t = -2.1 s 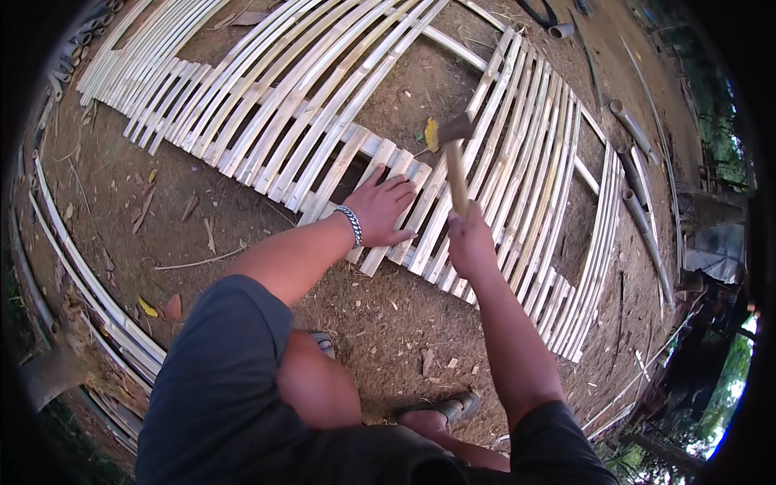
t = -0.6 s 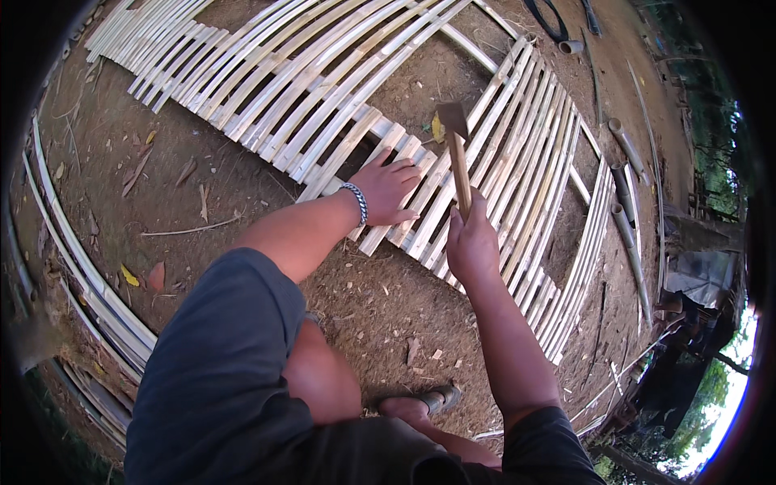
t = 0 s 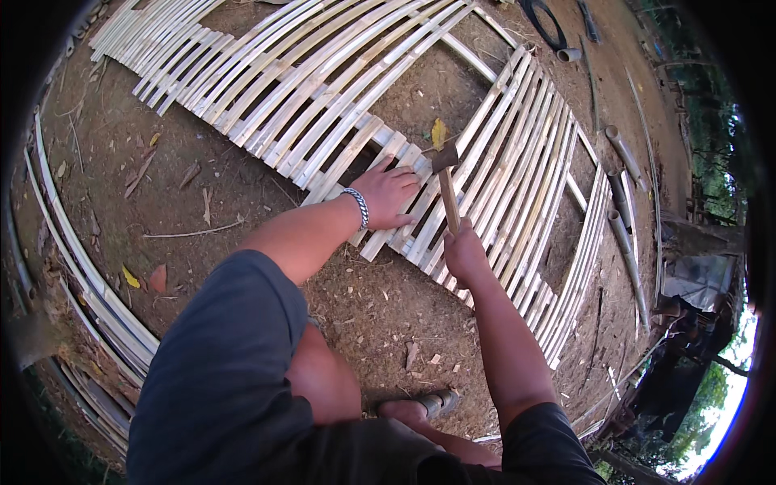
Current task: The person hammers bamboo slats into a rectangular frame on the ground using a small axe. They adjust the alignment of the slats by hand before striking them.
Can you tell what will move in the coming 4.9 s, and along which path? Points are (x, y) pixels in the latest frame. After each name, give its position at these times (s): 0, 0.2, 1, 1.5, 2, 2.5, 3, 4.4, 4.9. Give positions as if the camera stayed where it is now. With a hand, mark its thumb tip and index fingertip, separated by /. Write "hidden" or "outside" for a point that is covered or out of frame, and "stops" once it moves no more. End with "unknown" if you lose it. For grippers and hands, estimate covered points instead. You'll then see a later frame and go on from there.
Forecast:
small axe with wooden handle: (447, 190) (449, 187) (424, 127) (433, 179) (440, 171) (458, 130) (464, 125) (427, 168) (424, 104)
left hand: (412, 222)/(416, 182) (405, 218)/(402, 174) (401, 218)/(399, 174) (409, 220)/(406, 176) (404, 220)/(402, 178) (404, 212)/(393, 165) (402, 212)/(391, 165) (408, 213)/(399, 165) (386, 192)/(361, 144)
right hand: (448, 233)/(460, 229) (451, 229)/(464, 220) (430, 191)/(442, 165) (441, 216)/(455, 205) (438, 214)/(451, 208) (449, 175)/(457, 172) (436, 172)/(451, 166) (433, 212)/(448, 201) (413, 158)/(428, 150)

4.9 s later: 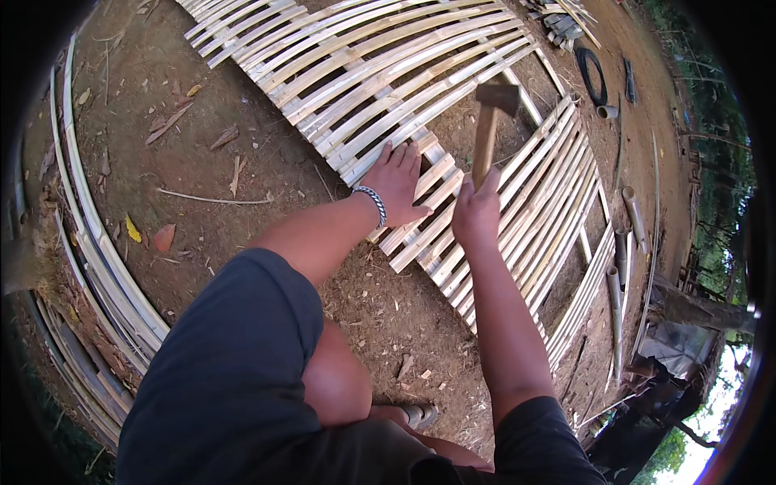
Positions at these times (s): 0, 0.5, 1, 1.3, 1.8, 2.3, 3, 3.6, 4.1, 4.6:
small axe with wooden handle: (486, 133) (461, 76) (453, 164) (468, 163) (471, 155) (461, 304) (396, 336) stops
bamboo slat frame: (388, 68) (388, 68) (388, 68) (388, 68) (388, 68) (388, 68) (395, 65) (393, 62) (397, 63) (408, 61)
short thick bamboo tube: hidden hidden hidden hidden hidden hidden hidden hidden (420, 185) (408, 307)
left hand: (426, 206)/(413, 153) (428, 206)/(416, 151) (434, 207)/(424, 152) (434, 207)/(424, 154) (424, 206)/(413, 153) (428, 188)/(413, 142) (353, 175)/(361, 178) (345, 175)/(359, 177) (351, 172)/(368, 176) (356, 172)/(362, 179)
right hand: (464, 181)/(477, 176) (462, 150)/(475, 132) (468, 200)/(479, 192) (460, 204)/(479, 195) (453, 197)/(468, 191) (455, 335)/(465, 313) (416, 343)/(440, 324) (436, 267)/(452, 262) (434, 289)/(452, 276) (431, 412)/(450, 396)

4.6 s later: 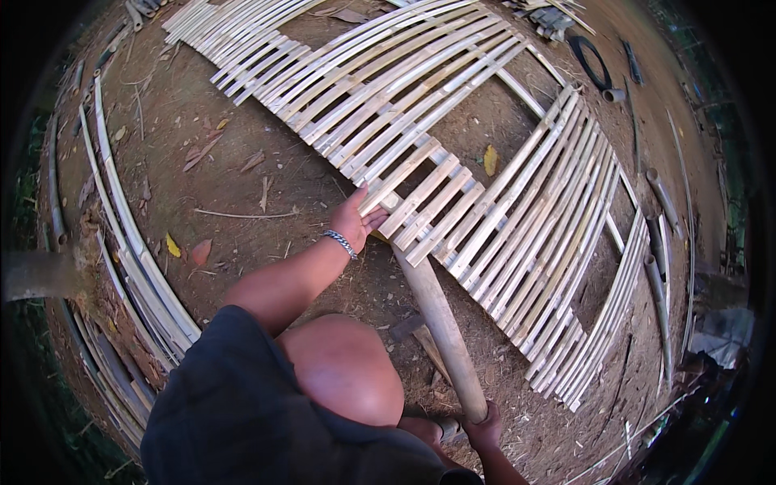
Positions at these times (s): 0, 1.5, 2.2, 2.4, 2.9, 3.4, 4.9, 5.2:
small axe with wooden handle: (423, 338) (433, 344) (582, 427) (602, 462) (434, 443) (297, 188) (302, 248) (302, 248)
bamboo slat frame: (403, 80) (416, 54) (416, 54) (416, 54) (416, 54) (416, 54) (403, 67) (406, 66)
short thick bamboo tube: (436, 313) (188, 255) (96, 427) (68, 382) hidden (62, 85) (212, 124) (213, 119)
left hand: (366, 182)/(375, 189) (167, 230)/(172, 229) (54, 389)/(70, 380) (46, 352)/(63, 353) unknown
right hand: (463, 418)/(484, 401) (448, 377)/(459, 354) outside/(586, 461) outside outside/(454, 458) (235, 227)/(304, 252) (283, 145)/(309, 116) (303, 140)/(307, 106)

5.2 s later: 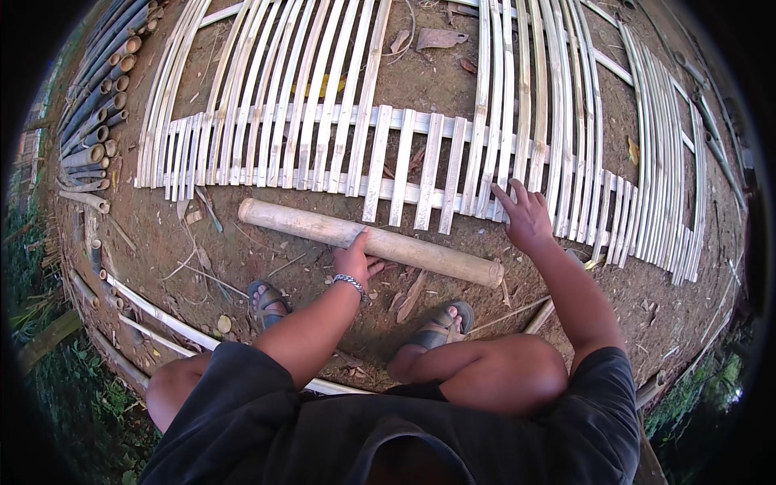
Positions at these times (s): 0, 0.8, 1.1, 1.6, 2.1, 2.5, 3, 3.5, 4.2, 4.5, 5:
bamboo slat frame: (533, 87) (523, 86) (525, 86) (526, 87) (524, 83) (523, 88) (521, 91) (522, 93) (523, 93) (523, 94) (534, 104)
short thick bamboo tube: (371, 241) (399, 219) (398, 207) (392, 197) (390, 169) (393, 168) (391, 179) (392, 188) (389, 212) (387, 210) (390, 202)
left hand: (364, 230)/(361, 237) (401, 214)/(401, 219) (411, 204)/(408, 205) (365, 216)/(359, 208) (270, 187)/(269, 185) (275, 180)/(278, 179) (266, 178)/(262, 170) (260, 185)/(259, 179) (254, 188)/(258, 188) (251, 191)/(257, 189) (365, 162)/(370, 133)
right hand: (517, 221)/(496, 183) (527, 226)/(508, 188) (526, 225)/(509, 187) (523, 226)/(507, 188) (523, 226)/(507, 187) (528, 228)/(512, 190) (528, 226)/(511, 190) (527, 231)/(511, 191) (527, 227)/(511, 191) (527, 226)/(509, 192) (513, 243)/(508, 197)

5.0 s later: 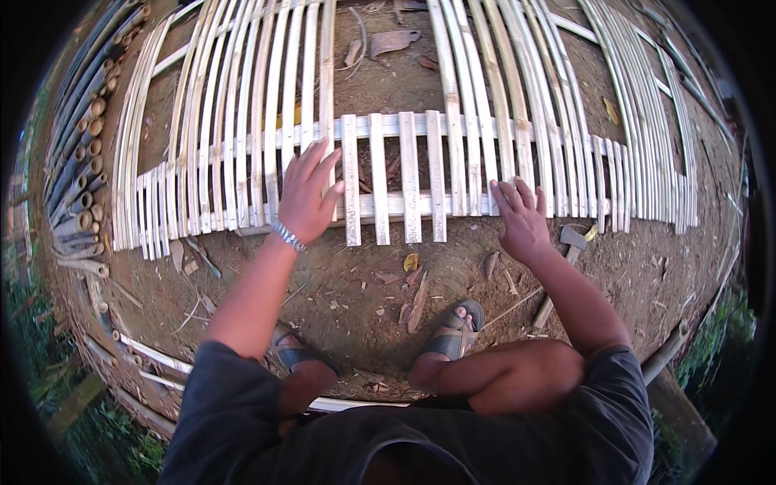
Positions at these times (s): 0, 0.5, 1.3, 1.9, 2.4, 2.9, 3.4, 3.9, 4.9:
small axe with wooden handle: (561, 275) (558, 268) (473, 268) (454, 270) (423, 256) (430, 250) (435, 250) (439, 243) (434, 249)
left hand: (337, 182)/(334, 151) (415, 176)/(436, 157) (439, 177)/(456, 150) (441, 178)/(462, 151) unknown
right hand: (510, 231)/(496, 183) (529, 309)/(551, 296) (442, 311)/(460, 299) (422, 307)/(443, 295) (407, 309)/(426, 293) (410, 307)/(437, 285) (425, 301)/(445, 276) (441, 304)/(457, 284) (440, 303)/(454, 288)

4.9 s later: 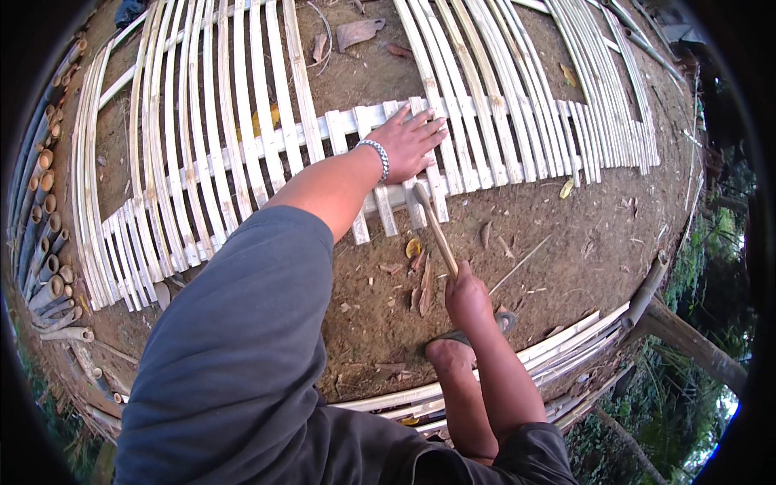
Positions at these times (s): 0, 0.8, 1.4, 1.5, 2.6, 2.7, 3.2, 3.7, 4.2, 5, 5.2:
small axe with wooden handle: (435, 230) (460, 217) (455, 224) (459, 232) (419, 235) (418, 231) (378, 255) (399, 231) (420, 238) (424, 220) (394, 215)
right hand: (450, 280)/(458, 263) (462, 265)/(470, 250) (451, 271)/(456, 262) (448, 272)/(455, 261) (427, 285)/(436, 266) (425, 283)/(435, 258) (431, 288)/(414, 257) (446, 276)/(435, 245) (423, 286)/(433, 255) (469, 266)/(455, 227) (465, 242)/(434, 211)

